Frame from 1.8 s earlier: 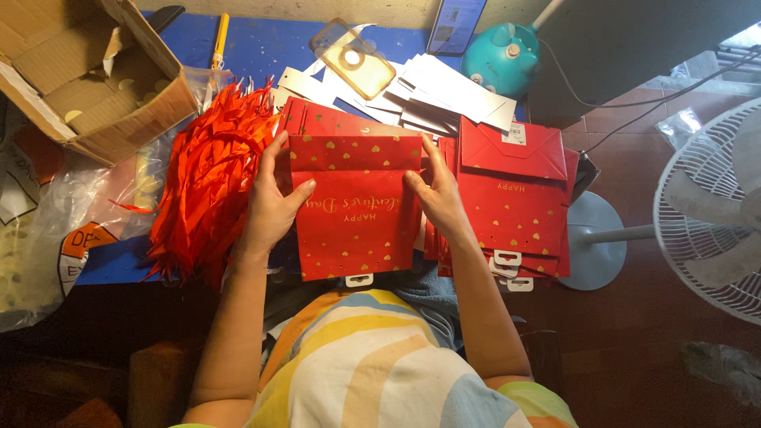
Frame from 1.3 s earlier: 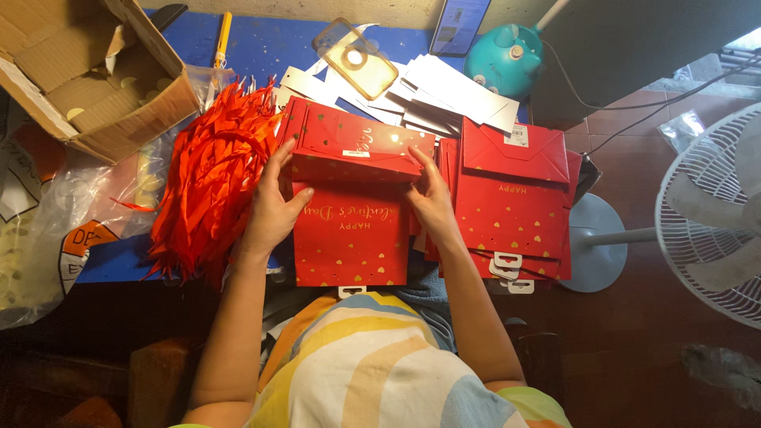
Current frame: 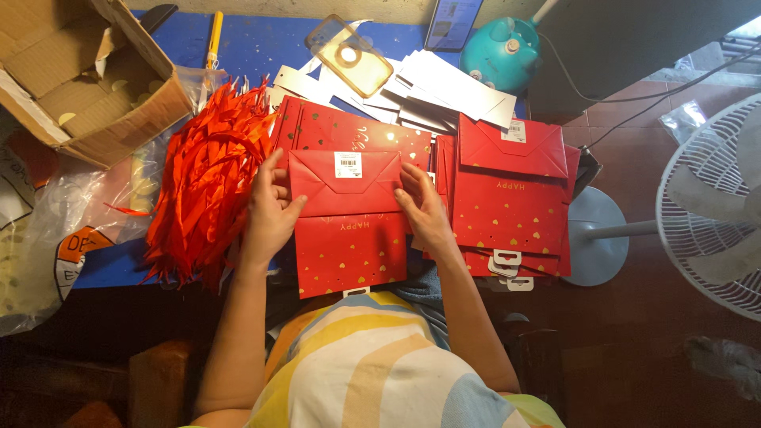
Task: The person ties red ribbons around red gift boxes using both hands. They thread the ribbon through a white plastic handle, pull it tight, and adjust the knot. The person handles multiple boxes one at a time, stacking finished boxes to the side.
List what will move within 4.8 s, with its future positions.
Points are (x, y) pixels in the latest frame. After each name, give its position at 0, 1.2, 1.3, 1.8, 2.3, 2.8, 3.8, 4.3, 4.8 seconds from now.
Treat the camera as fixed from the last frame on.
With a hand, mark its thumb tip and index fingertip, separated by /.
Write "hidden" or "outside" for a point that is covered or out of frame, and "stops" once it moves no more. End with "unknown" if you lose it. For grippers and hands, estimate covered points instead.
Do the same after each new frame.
red Valentine gift bag: (348, 222) (425, 131) (434, 138) (534, 157) (556, 184) (508, 187) (516, 176) stops
red Valentine gift bag: (363, 134) (363, 134) (363, 134) (363, 134) (363, 134) (363, 134) (363, 134) (368, 153) (341, 157)
red ribbon handle: hidden hidden hidden (420, 184) (420, 184) (420, 184) (420, 184) (420, 184) (378, 194)
left hand: (306, 198)/(281, 152) (341, 188)/(358, 175) (341, 194)/(398, 193) (419, 268)/(469, 238) (430, 267)/(466, 230) (444, 233)/(455, 213) (456, 229)/(457, 195) (423, 215)/(407, 162) (387, 206)/(368, 170)
right hand: (397, 191)/(403, 165) (470, 206)/(466, 193) (482, 203)/(481, 190) (465, 213)/(451, 203) (519, 218)/(488, 202) (567, 239)/(574, 228) unknown

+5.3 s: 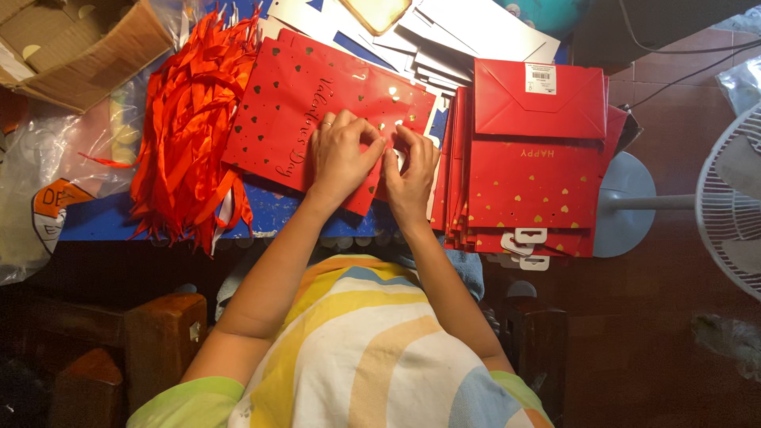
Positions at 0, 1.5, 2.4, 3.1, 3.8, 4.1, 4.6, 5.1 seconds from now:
red ribbon handle: hidden (372, 139) (369, 141) (348, 153) (350, 149) stops
left hand: (386, 138)/(372, 140) (393, 145)/(377, 129) (383, 138)/(379, 133) (366, 125)/(364, 121) (366, 117)/(365, 115) (360, 113)/(361, 112) (362, 113)/(361, 112) (356, 107)/(354, 109)
right hand: (389, 151)/(399, 128) (383, 148)/(384, 134) (379, 147)/(385, 135) (386, 121)/(376, 105) (366, 124)/(366, 124) stops

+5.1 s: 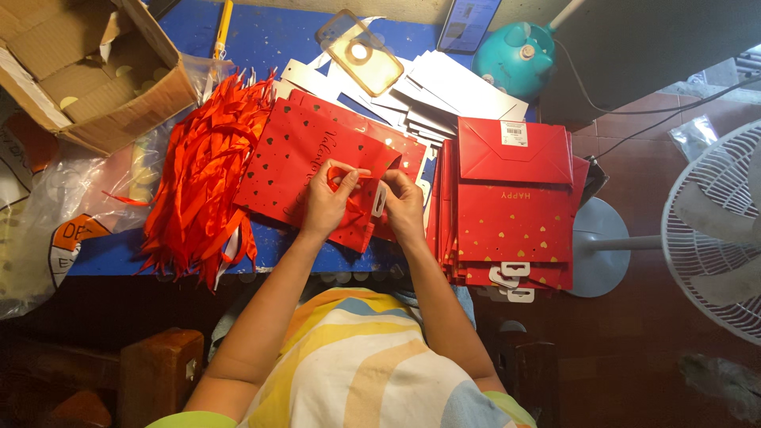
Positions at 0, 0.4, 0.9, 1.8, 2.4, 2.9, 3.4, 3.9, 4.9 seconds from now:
red ribbon handle: (356, 194) (355, 195) (331, 210) (279, 181) (265, 176) (262, 173) (263, 170) (262, 165) (270, 177)
left hand: (362, 160)/(360, 162) (360, 161)/(358, 164) (317, 142)/(318, 145) (380, 210)/(369, 194) (365, 188)/(360, 179) (375, 197)/(364, 173) (370, 204)/(358, 192) (367, 198)/(359, 193) (363, 198)/(356, 194)
right hand: (374, 174)/(371, 172) (375, 175)/(373, 178) (372, 178)/(372, 171) (382, 178)/(377, 159) (365, 206)/(363, 183) (367, 197)/(364, 186) (369, 199)/(370, 190) (375, 202)/(372, 187) (370, 211)/(368, 195)

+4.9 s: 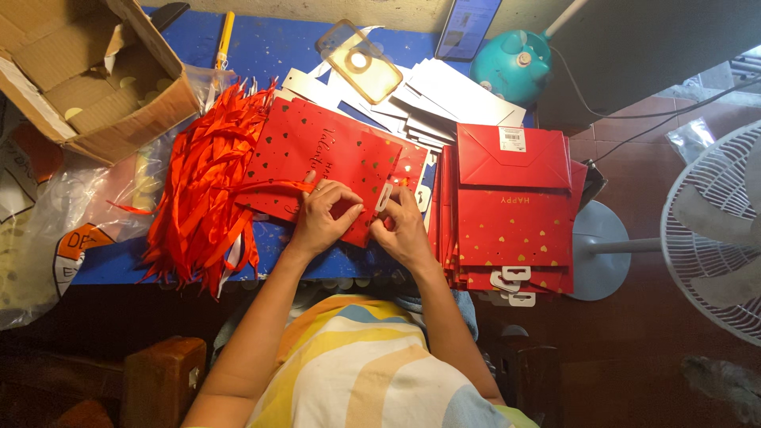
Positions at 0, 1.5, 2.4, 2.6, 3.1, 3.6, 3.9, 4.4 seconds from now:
red ribbon handle: (276, 184) (289, 182) (302, 178) (303, 178) (315, 189) (383, 257) stops
left hand: (368, 204)/(361, 200) (367, 202)/(363, 199) (367, 201)/(364, 195) (368, 203)/(364, 198) (372, 215)/(370, 210) (366, 221)/(364, 216) stops

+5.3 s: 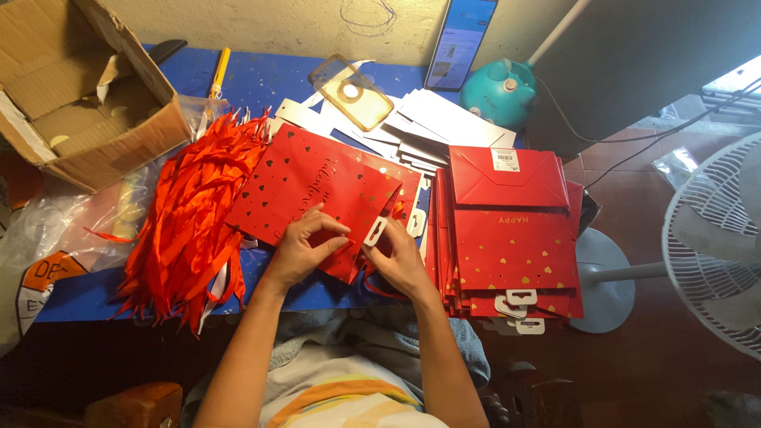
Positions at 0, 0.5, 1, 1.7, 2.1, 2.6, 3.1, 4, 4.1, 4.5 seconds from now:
right hand: (365, 245)/(365, 224) (364, 250)/(366, 227) (365, 247)/(363, 232) (364, 244)/(363, 230) (359, 249)/(358, 233) (362, 249)/(356, 235) (359, 250)/(358, 235) (360, 251)/(359, 236) (363, 252)/(361, 239) (382, 246)/(381, 245)

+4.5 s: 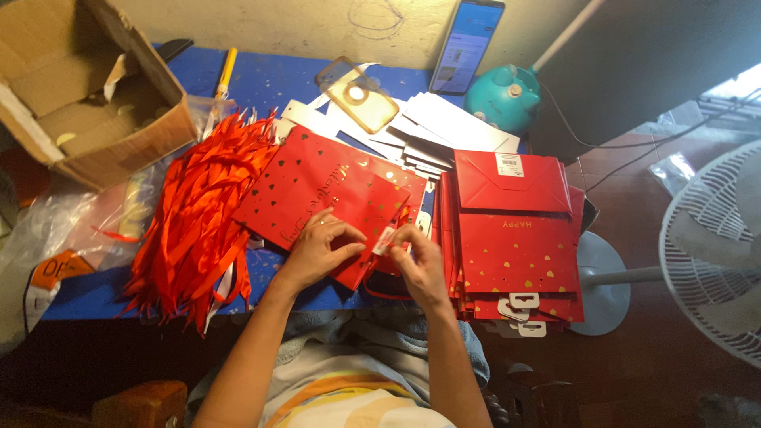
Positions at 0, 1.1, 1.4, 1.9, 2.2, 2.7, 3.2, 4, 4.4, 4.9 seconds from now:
red Valentine gift bag: (321, 206) (294, 210) (306, 209) (345, 202) (324, 236) (321, 239) (317, 239) (321, 231) stops
red ribbon handle: hidden hidden hidden hidden (381, 258) hidden hidden (367, 246) (370, 238) (369, 247)
left hand: (367, 246)/(365, 237) (209, 253)/(186, 224) (301, 260)/(316, 233) (354, 225)/(357, 209) (359, 229)/(363, 210) (385, 254)/(367, 244) (384, 240)/(374, 241) (376, 227)/(367, 229) (371, 236)/(367, 237) (382, 228)/(373, 216)
right hand: (393, 249)/(392, 248) (298, 188)/(295, 160) (379, 234)/(376, 210) (412, 246)/(410, 223) (406, 235)/(416, 207) (403, 243)/(406, 215) (393, 248)/(397, 223) (384, 224)/(380, 215) (372, 225)/(372, 221) (386, 220)/(381, 215)

